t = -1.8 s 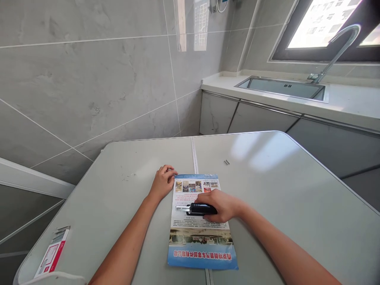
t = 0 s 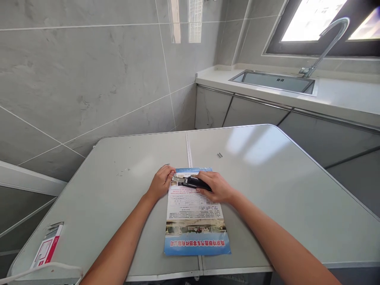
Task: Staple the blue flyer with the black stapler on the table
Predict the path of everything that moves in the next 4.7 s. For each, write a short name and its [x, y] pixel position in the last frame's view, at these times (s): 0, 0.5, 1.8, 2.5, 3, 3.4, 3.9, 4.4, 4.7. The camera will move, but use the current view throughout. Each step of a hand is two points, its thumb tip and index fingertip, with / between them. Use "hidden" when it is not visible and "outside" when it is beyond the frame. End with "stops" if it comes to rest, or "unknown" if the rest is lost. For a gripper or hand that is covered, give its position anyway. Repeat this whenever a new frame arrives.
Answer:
black stapler: [195, 183] [192, 194] [194, 182] [195, 182] [200, 180] [203, 188] [189, 196] [226, 205] [234, 204]
blue and white flyer: [195, 208] [195, 208] [195, 208] [195, 208] [195, 208] [195, 208] [195, 208] [234, 215] [241, 214]
left hand: [173, 172]/[176, 175] [168, 168]/[170, 167] [182, 177]/[183, 176] [182, 177]/[183, 177] [179, 179]/[184, 179] [187, 191]/[185, 180] [174, 190]/[174, 181] [157, 170]/[164, 176] [160, 171]/[163, 181]
right hand: [197, 190]/[195, 182] [195, 200]/[193, 195] [197, 188]/[196, 184] [198, 188]/[196, 182] [201, 186]/[199, 181] [202, 194]/[198, 189] [189, 205]/[185, 198] [226, 217]/[219, 207] [236, 219]/[227, 206]

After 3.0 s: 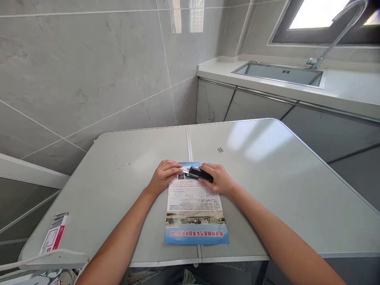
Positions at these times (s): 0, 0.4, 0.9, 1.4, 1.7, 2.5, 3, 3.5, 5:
black stapler: [200, 174] [203, 181] [189, 189] [225, 198] [233, 196] [233, 194] [233, 194] [233, 194] [190, 200]
blue and white flyer: [195, 200] [195, 200] [195, 200] [232, 207] [239, 207] [238, 201] [238, 201] [238, 201] [195, 208]
left hand: [179, 172]/[183, 172] [186, 184]/[185, 173] [174, 182]/[173, 174] [157, 163]/[164, 169] [160, 164]/[162, 175] [152, 155]/[153, 169] [152, 155]/[152, 165] [153, 155]/[153, 165] [156, 155]/[159, 164]
right hand: [200, 179]/[199, 175] [201, 187]/[197, 182] [188, 197]/[185, 191] [224, 208]/[218, 200] [235, 210]/[226, 199] [268, 157]/[273, 169] [244, 159]/[245, 160] [214, 164]/[212, 160] [176, 170]/[173, 173]

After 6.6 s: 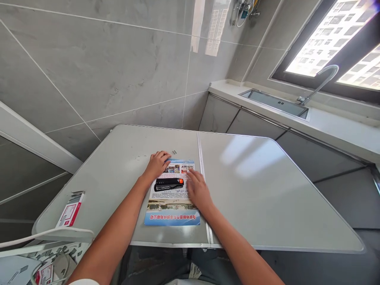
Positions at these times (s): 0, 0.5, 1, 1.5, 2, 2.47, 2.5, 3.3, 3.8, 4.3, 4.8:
black stapler: [169, 184] [169, 184] [169, 184] [195, 187] [197, 187] [197, 187] [197, 187] [195, 192] [205, 176] stops
blue and white flyer: [174, 191] [174, 191] [179, 190] [201, 196] [204, 195] [208, 189] stops
left hand: [170, 161]/[172, 158] [173, 160]/[175, 162] [173, 160]/[176, 161] [196, 164]/[198, 164] [194, 169]/[198, 171] [193, 171]/[197, 171] [193, 171]/[197, 171] [193, 170]/[196, 169] [193, 167]/[198, 168] [198, 182]/[196, 176] [196, 182]/[196, 177]
right hand: [191, 181]/[187, 174] [197, 209]/[195, 203] [200, 213]/[196, 213] [223, 219]/[220, 220] [229, 214]/[224, 214] [204, 203]/[206, 207] [204, 205]/[205, 209] [206, 195]/[196, 191] [209, 179]/[210, 175] [221, 173]/[221, 181] [220, 176]/[223, 184]

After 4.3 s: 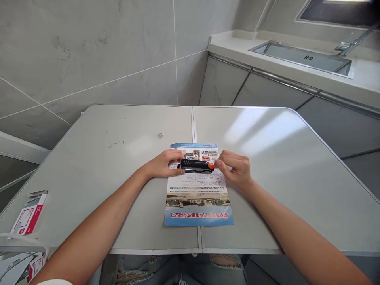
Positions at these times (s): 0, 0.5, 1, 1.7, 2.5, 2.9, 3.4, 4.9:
black stapler: [196, 165] [195, 165] [195, 166] [196, 166] [200, 161] [206, 166] [201, 180] [201, 182]
thin strip of staples: hidden hidden hidden hidden hidden [170, 146] [182, 158] hidden
left hand: [186, 173]/[185, 165] [185, 172]/[185, 166] [183, 172]/[184, 162] [185, 174]/[185, 163] [177, 146]/[186, 152] [173, 144]/[176, 138] [181, 153]/[189, 154] [170, 142]/[170, 145]
right hand: [216, 162]/[217, 172] [215, 164]/[219, 175] [212, 169]/[220, 178] [198, 172]/[197, 158] [208, 169]/[196, 172] [208, 172]/[210, 164] [205, 186]/[198, 176] [219, 150]/[213, 140]

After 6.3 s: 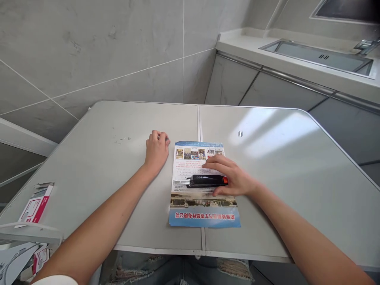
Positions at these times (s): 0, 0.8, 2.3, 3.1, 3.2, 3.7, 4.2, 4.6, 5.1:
black stapler: [208, 181] [213, 158] [214, 159] [213, 161] [213, 161] [214, 161] [220, 164] [213, 172] [239, 143]
left hand: [166, 140]/[168, 140] [188, 151]/[189, 150] [193, 159]/[189, 158] [194, 160]/[189, 161] [194, 160]/[189, 160] [193, 162]/[192, 160] [193, 165]/[193, 163] [198, 169]/[194, 163] [187, 152]/[189, 142]
right hand: [213, 194]/[203, 169] [216, 161]/[212, 153] [215, 163]/[213, 154] [215, 166]/[211, 156] [215, 166]/[211, 157] [215, 166]/[212, 157] [219, 169]/[216, 160] [213, 175]/[210, 166] [239, 146]/[240, 139]

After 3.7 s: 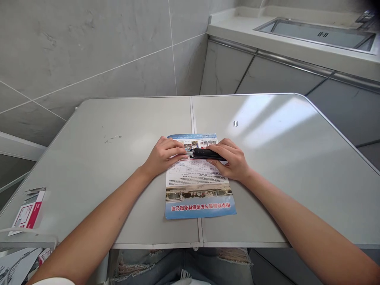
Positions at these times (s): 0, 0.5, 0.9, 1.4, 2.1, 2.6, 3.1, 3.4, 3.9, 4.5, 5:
black stapler: [208, 154] [214, 157] [207, 166] [234, 134] [241, 147] [215, 160] [212, 165] [207, 175] [225, 144] [222, 154] [225, 153]
blue and white flyer: [197, 174] [197, 174] [197, 174] [195, 174] [196, 171] [168, 177] [167, 174] [167, 174] [170, 173] [184, 179] [182, 185]
left hand: [187, 156]/[186, 154] [186, 160]/[187, 158] [191, 164]/[188, 158] [181, 147]/[182, 137] [180, 145]/[180, 139] [193, 166]/[200, 161] [198, 174]/[198, 165] [200, 180]/[199, 171] [183, 149]/[179, 140] [185, 152]/[188, 143] [192, 169]/[199, 165]
right hand: [209, 159]/[205, 150] [213, 161]/[209, 153] [206, 169]/[204, 160] [234, 136]/[235, 129] [241, 150]/[236, 143] [219, 164]/[212, 157] [216, 169]/[208, 162] [209, 179]/[201, 172] [222, 147]/[220, 140] [219, 159]/[214, 151] [223, 158]/[216, 151]

